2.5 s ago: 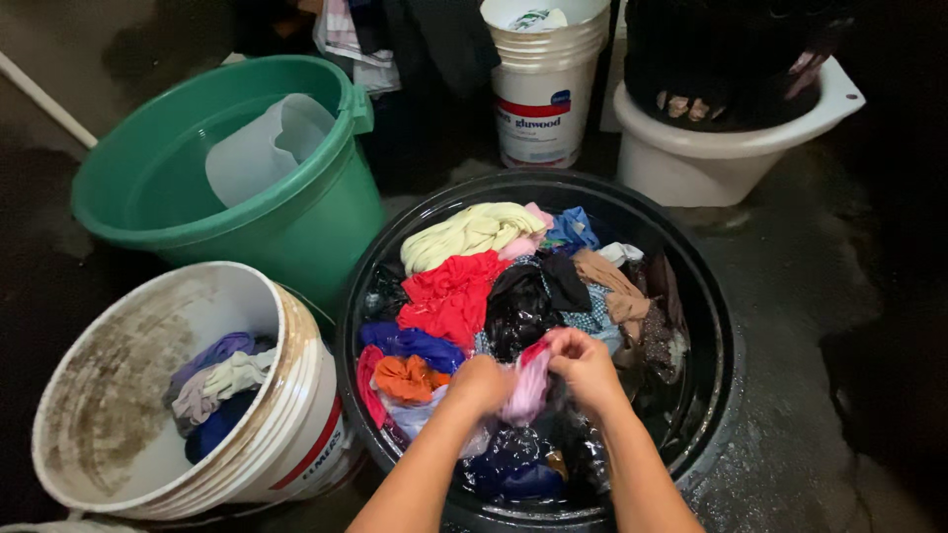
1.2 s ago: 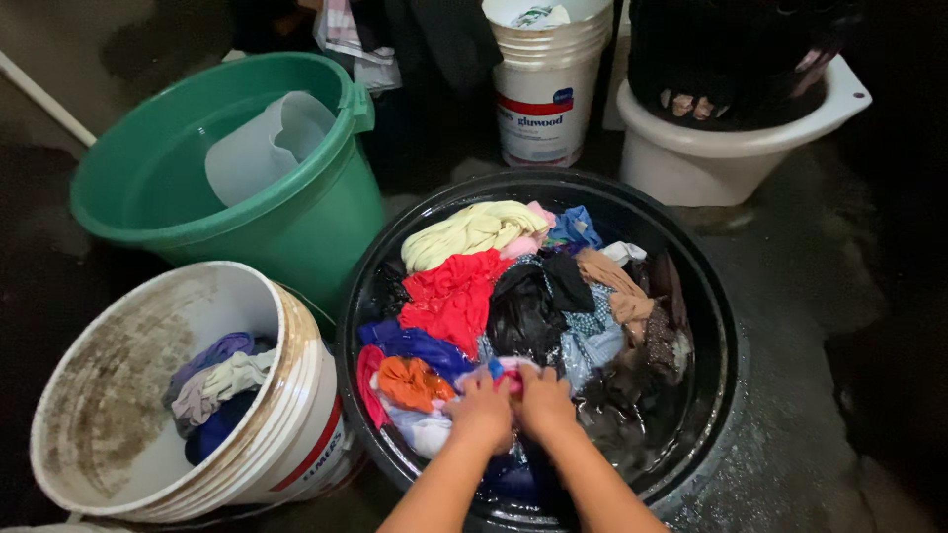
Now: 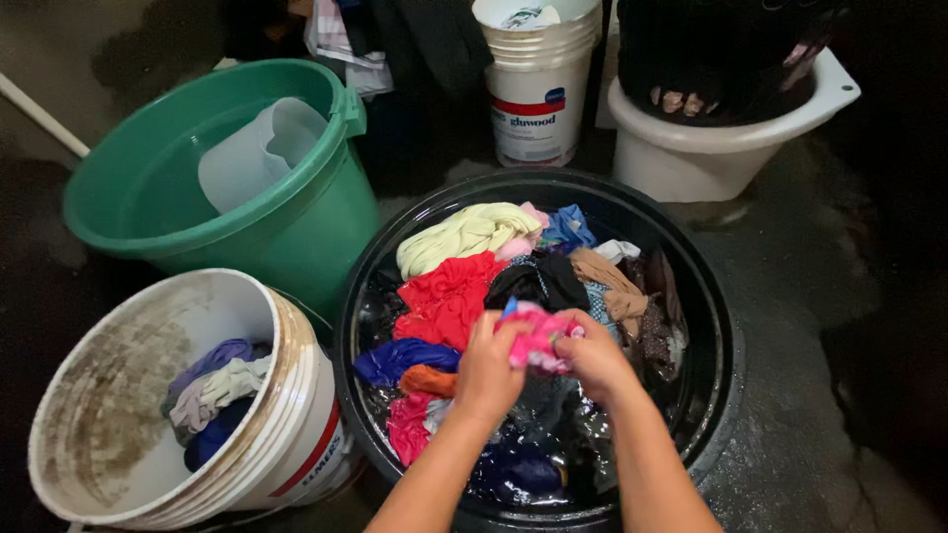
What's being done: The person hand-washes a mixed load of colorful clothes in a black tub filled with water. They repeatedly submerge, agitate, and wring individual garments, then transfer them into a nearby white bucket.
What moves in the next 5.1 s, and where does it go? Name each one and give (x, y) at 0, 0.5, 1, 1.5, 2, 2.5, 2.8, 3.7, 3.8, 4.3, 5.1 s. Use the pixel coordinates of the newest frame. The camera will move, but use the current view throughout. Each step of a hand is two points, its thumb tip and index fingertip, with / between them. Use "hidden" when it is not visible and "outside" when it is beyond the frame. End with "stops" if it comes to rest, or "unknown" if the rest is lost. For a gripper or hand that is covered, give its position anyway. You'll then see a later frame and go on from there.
pink and white patterned garment: (539, 338) (509, 377) (519, 389) (523, 379) (514, 371) (523, 384) (561, 336) (513, 377) (510, 380) (529, 382) (519, 397)
left hand: (520, 353)/(525, 327) (511, 412)/(513, 383) (509, 411)/(509, 382) (484, 358)/(481, 339) (514, 408)/(503, 382) (516, 399)/(511, 372) (549, 331)/(545, 306) (511, 408)/(503, 387) (508, 404)/(502, 391) (489, 356)/(485, 354) (498, 402)/(494, 383)
right hand: (553, 348)/(547, 325) (518, 398)/(526, 364) (529, 389)/(520, 367) (563, 382)/(554, 362) (526, 405)/(527, 371) (527, 395)/(535, 383) (560, 340)/(546, 325) (516, 410)/(518, 392) (512, 417)/(511, 384) (556, 390)/(559, 346) (530, 425)/(528, 373)

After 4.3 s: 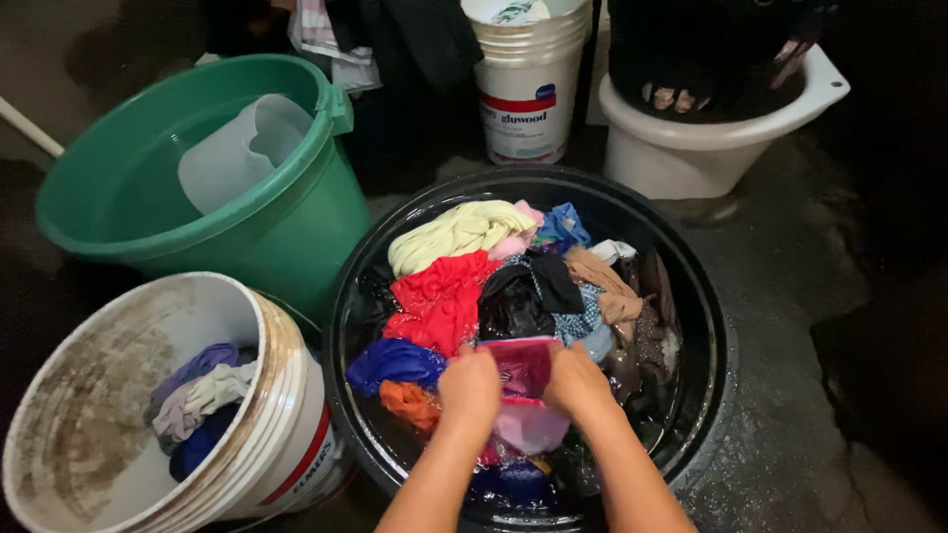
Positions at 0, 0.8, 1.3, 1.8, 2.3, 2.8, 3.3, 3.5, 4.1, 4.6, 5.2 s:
pink and white patterned garment: (524, 391) (515, 406) (530, 387) (506, 391) (540, 396) (534, 398) (518, 356) (525, 381) (519, 415) (541, 393) (533, 384)
left hand: (483, 365)/(479, 363) (492, 412)/(489, 392) (510, 369)/(504, 346) (505, 427)/(505, 406) (546, 391)/(529, 344) (525, 355)/(515, 348) (519, 312)/(510, 304) (482, 350)/(478, 341) (494, 419)/(491, 419) (552, 420)/(544, 330) (551, 375)/(544, 354)
right hand: (552, 398)/(554, 353) (525, 435)/(524, 381) (539, 364)/(534, 342) (509, 418)/(513, 399) (547, 355)/(547, 349) (534, 364)/(545, 339) (515, 382)/(528, 375) (534, 358)/(552, 355) (527, 428)/(530, 417) (542, 367)/(540, 342) (516, 335)/(531, 293)

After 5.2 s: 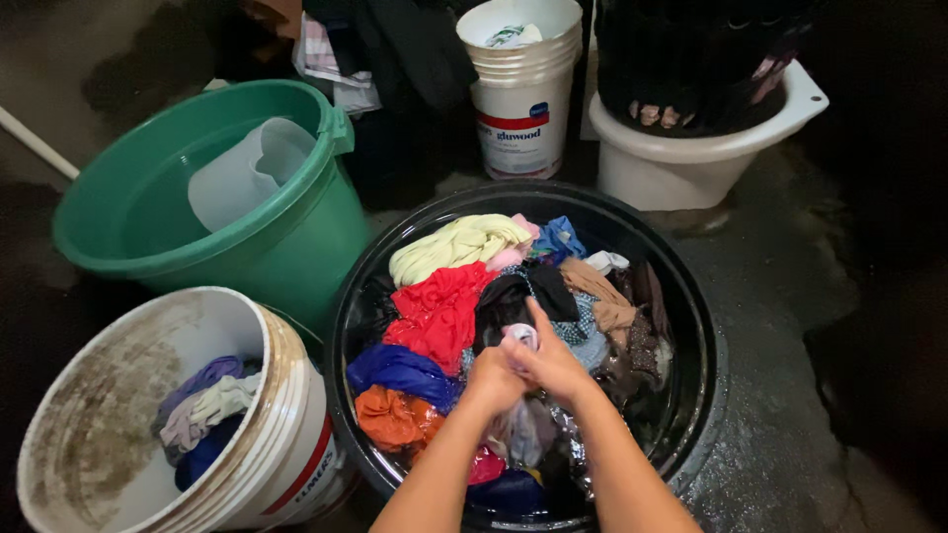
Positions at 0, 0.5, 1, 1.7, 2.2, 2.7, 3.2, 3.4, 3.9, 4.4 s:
pink and white patterned garment: (523, 388) (532, 368) (530, 388) (505, 363) (512, 334) (527, 330) (533, 318) (535, 332) (546, 337) (528, 322)
left hand: (541, 379)/(534, 359) (549, 384)/(537, 369) (533, 380)/(527, 381) (537, 315)/(530, 317) (524, 300)/(514, 297) (514, 306)/(525, 306) (505, 348)/(499, 337) (519, 352)/(506, 331) (543, 411)/(497, 319) (543, 393)/(546, 359)
right hand: (505, 340)/(520, 301) (518, 300)/(511, 316) (514, 320)/(513, 342) (528, 363)/(483, 372) (481, 363)/(492, 366) (504, 329)/(502, 324) (514, 326)/(520, 330) (520, 324)/(510, 329) (523, 331)/(525, 324) (512, 339)/(499, 307)

